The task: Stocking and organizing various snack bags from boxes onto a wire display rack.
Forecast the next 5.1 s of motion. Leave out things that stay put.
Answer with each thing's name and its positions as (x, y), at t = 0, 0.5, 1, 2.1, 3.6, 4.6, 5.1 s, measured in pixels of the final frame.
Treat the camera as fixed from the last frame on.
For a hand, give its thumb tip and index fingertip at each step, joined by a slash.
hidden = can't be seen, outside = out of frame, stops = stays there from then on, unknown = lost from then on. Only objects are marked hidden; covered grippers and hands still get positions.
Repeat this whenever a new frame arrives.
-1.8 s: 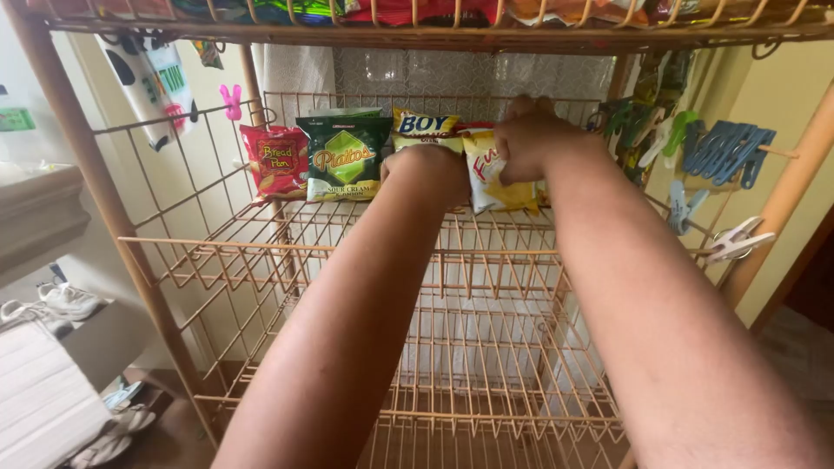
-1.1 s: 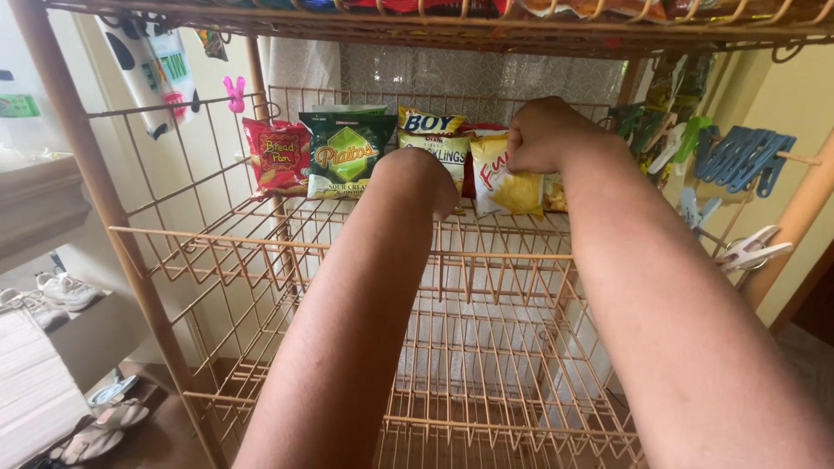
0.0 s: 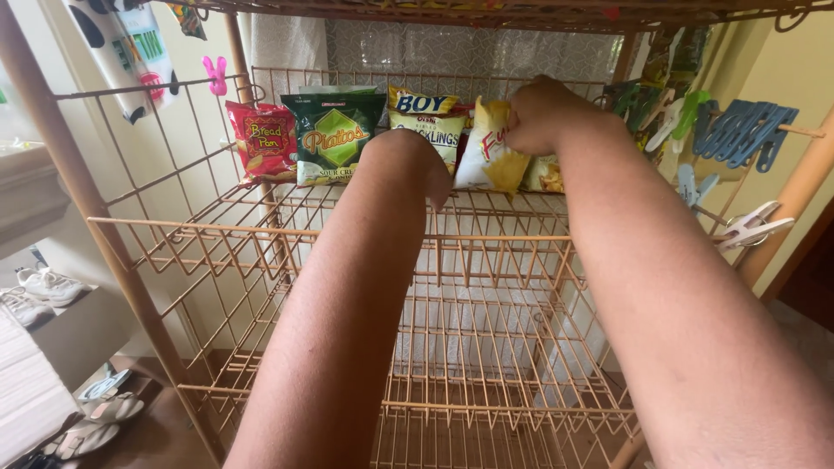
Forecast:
left hand: (430, 211)/(425, 191) (434, 209)/(425, 190) (431, 205)/(427, 192) (430, 200)/(433, 187) (435, 240)/(432, 233) outside unknown
right hand: (518, 147)/(520, 139) (511, 157)/(505, 128) (528, 170)/(508, 135) (520, 178)/(517, 170) (515, 187)/(527, 188) outside unknown

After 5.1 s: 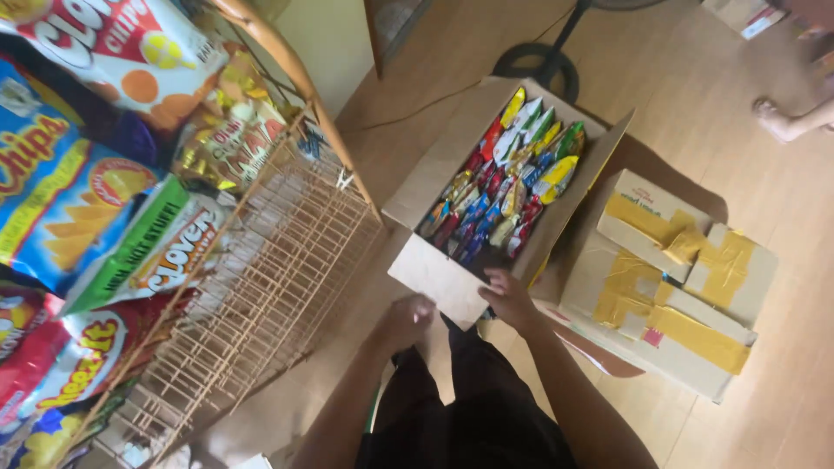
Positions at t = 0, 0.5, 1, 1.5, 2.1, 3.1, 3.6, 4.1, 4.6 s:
small blue Fish Crackers bag: hidden (466, 246) (472, 248) (485, 256) (466, 263) (312, 393) outside outside outside
left hand: (429, 312)/(433, 304) (456, 296)/(464, 280) (470, 280)/(449, 235) (480, 250)/(482, 231) (439, 232)/(448, 229) (305, 420)/(285, 413) outside outside outside
right hand: (479, 290)/(486, 271) (450, 249)/(460, 242) (472, 259)/(480, 244) (497, 241)/(490, 225) (490, 230)/(473, 233) (325, 397)/(307, 362) outside outside (158, 455)/(141, 448)

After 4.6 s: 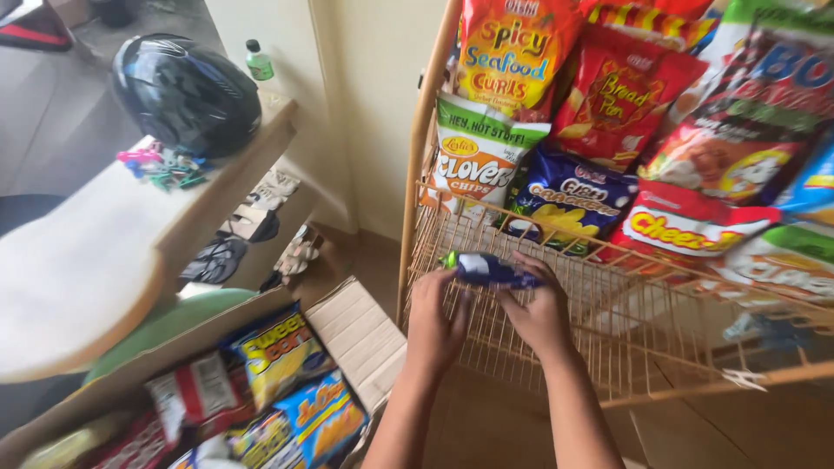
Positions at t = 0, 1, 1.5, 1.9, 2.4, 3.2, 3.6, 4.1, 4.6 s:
small blue Fish Crackers bag: (493, 271) (475, 225) (465, 211) (467, 209) (466, 209) (472, 178) (477, 172) (484, 174) (484, 177)
left hand: (468, 295)/(456, 272) (470, 252)/(461, 239) (461, 258)/(461, 253) (458, 266)/(460, 255) (458, 266)/(460, 257) (492, 204)/(486, 182) (484, 175)/(453, 141) (482, 189)/(474, 159) (485, 198)/(498, 164)
right hand: (497, 288)/(508, 274) (506, 208)/(515, 194) (492, 180)/(500, 187) (467, 222)/(458, 185) (458, 211)/(475, 173) (491, 193)/(488, 182) (479, 226)/(474, 190) (491, 210)/(492, 191) (509, 222)/(515, 180)

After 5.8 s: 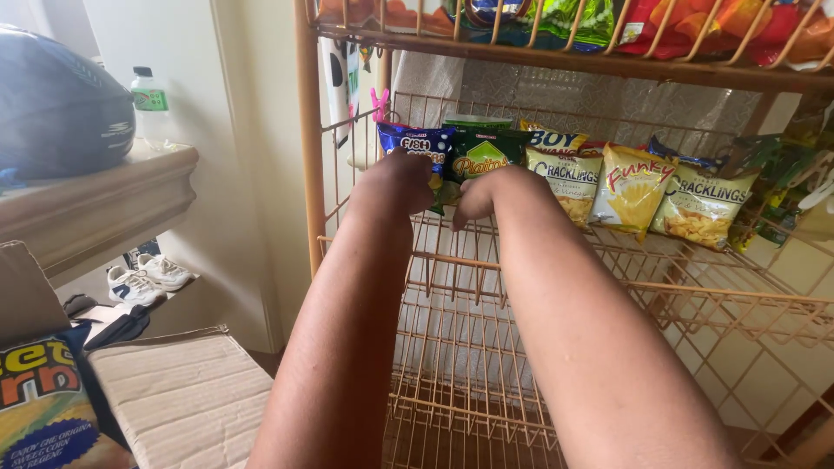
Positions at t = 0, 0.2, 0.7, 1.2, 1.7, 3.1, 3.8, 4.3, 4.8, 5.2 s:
small blue Fish Crackers bag: (416, 163) (412, 158) (399, 149) stops
left hand: (420, 198)/(428, 175) (419, 202)/(424, 183) (433, 178)/(423, 174) (458, 183)/(450, 175) (466, 194)/(465, 197) outside outside unknown
right hand: (455, 231)/(462, 190) (454, 231)/(459, 190) (438, 219)/(457, 201) (457, 236)/(476, 224) (491, 223)/(484, 226) outside outside unknown

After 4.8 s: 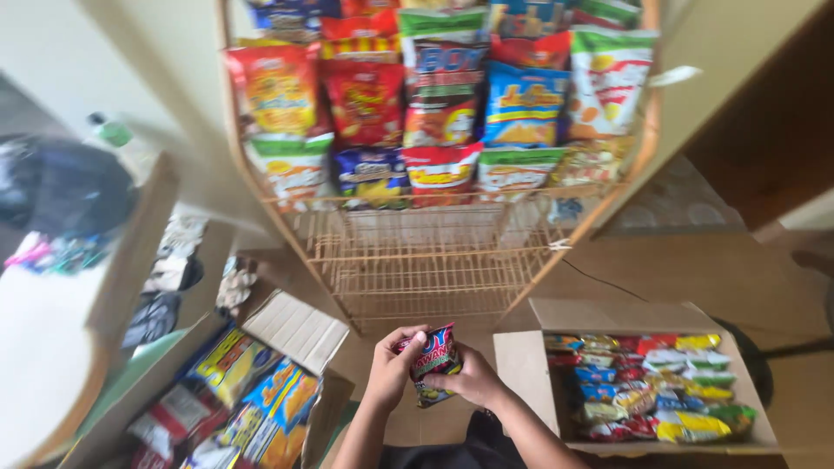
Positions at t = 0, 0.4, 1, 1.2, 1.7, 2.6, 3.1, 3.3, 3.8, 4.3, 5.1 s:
small red Boy Bawang bag: (434, 363) (379, 410) (343, 442) (329, 452) (331, 443) (345, 442) (373, 395) (380, 350) (392, 261) (403, 251) (407, 235)
left hand: (421, 335)/(429, 331) (355, 373)/(361, 377) (317, 407)/(329, 421) (299, 415)/(311, 428) (308, 426)/(321, 418) (319, 433)/(332, 421) (352, 409)/(347, 395) (358, 368)/(344, 352) (361, 279)/(360, 259) (387, 257)/(378, 260) (397, 255)/(387, 248)
right hand: (426, 381)/(427, 355) (374, 438)/(370, 405) outside/(337, 442) outside/(326, 462) outside/(335, 443) (365, 457)/(368, 431) (384, 423)/(391, 384) (392, 371)/(397, 344) (405, 270)/(405, 248) (415, 259)/(417, 241) (415, 243)/(418, 226)

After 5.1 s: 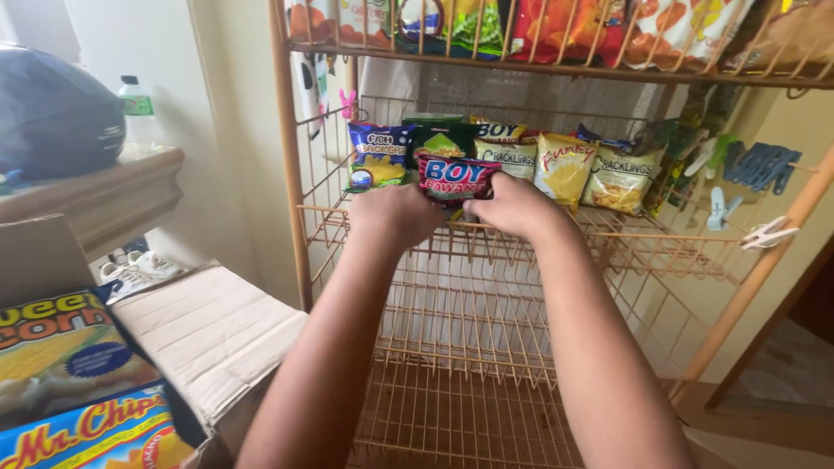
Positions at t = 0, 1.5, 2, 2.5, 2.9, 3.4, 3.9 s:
small red Boy Bawang bag: (456, 185) (456, 167) (452, 169) (441, 166) stops
left hand: (437, 202)/(417, 208) (430, 208)/(430, 197) (439, 202)/(431, 190) (423, 209)/(423, 198) (428, 220)/(422, 207) (418, 201)/(415, 190) (425, 208)/(423, 197)
right hand: (467, 209)/(472, 190) (472, 190)/(485, 172) (458, 197)/(470, 193) (450, 212)/(453, 189) (452, 207)/(448, 178) (448, 214)/(450, 180) (445, 221)/(448, 182)

